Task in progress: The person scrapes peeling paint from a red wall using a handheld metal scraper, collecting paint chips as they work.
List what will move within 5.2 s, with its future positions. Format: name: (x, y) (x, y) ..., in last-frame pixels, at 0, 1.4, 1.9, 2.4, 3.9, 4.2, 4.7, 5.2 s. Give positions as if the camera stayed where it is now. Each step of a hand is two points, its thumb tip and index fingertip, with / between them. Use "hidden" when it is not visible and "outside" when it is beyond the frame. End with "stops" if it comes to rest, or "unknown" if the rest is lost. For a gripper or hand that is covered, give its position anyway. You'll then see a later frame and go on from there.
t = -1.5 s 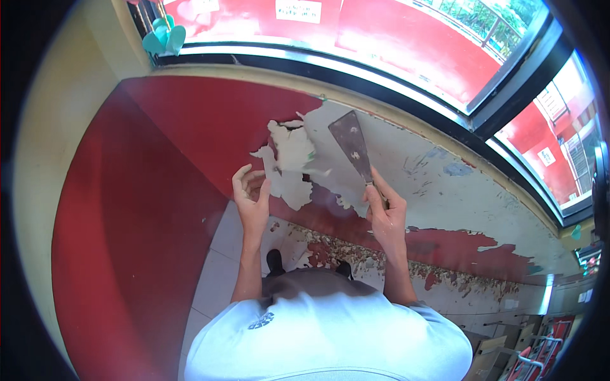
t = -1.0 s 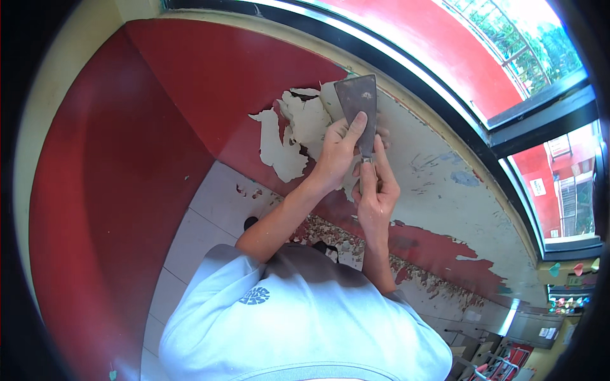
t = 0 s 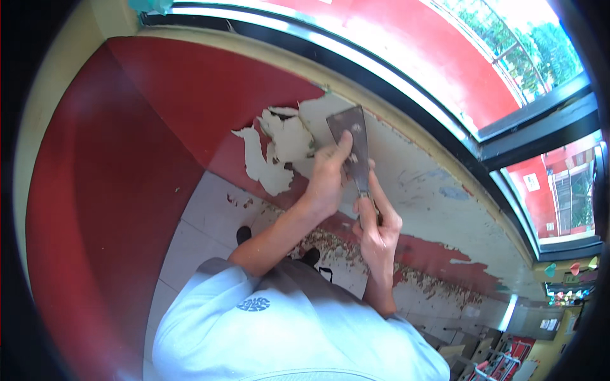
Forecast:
metal paint scraper: (358, 166) (359, 152) (357, 159) (345, 153) (363, 165) (364, 154) (364, 157) (356, 151)
left hand: (340, 129)/(357, 146) (336, 118)/(357, 127) (332, 118)/(349, 122) (325, 118)/(345, 120) (338, 114)/(360, 127) (340, 111)/(361, 121) (340, 113)/(361, 123) (335, 112)/(355, 119)

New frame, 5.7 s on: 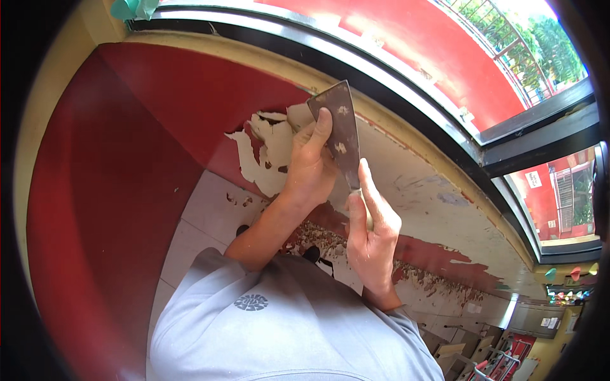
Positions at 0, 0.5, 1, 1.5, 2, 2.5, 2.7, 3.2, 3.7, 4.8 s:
metal paint scraper: (346, 156) (346, 160) (349, 160) (353, 161) (349, 153) (354, 155) (355, 155) (358, 161) (356, 155) (350, 165)
left hand: (320, 109)/(344, 120) (322, 116)/(344, 125) (323, 113)/(346, 126) (323, 111)/(346, 124) (326, 112)/(349, 121) (332, 114)/(356, 126) (332, 113)/(357, 126) (330, 113)/(356, 131) (328, 109)/(357, 128) (322, 114)/(348, 130)
right hand: (353, 199)/(363, 161) (348, 202)/(359, 166) (348, 200)/(359, 166) (355, 199)/(364, 164) (356, 198)/(366, 163) (357, 198)/(371, 164) (362, 198)/(375, 165) (360, 201)/(373, 167) (362, 196)/(376, 160) (351, 203)/(363, 169)

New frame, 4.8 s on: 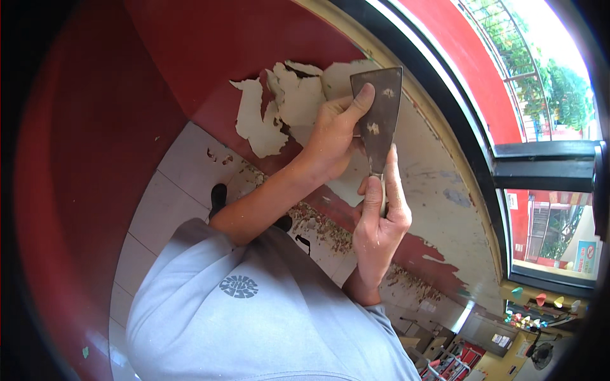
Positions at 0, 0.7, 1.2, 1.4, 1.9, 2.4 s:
metal paint scraper: (377, 139) (379, 140) (379, 137) (376, 127) (372, 128) (360, 141)
left hand: (363, 78)/(382, 103) (367, 86)/(384, 112) (362, 79)/(381, 102) (356, 72)/(376, 96) (354, 77)/(375, 100) (344, 93)/(358, 102)
right hand: (370, 179)/(388, 147) (371, 187)/(391, 154) (371, 182)/(389, 152) (375, 175)/(393, 142) (371, 182)/(387, 148) (364, 189)/(384, 159)

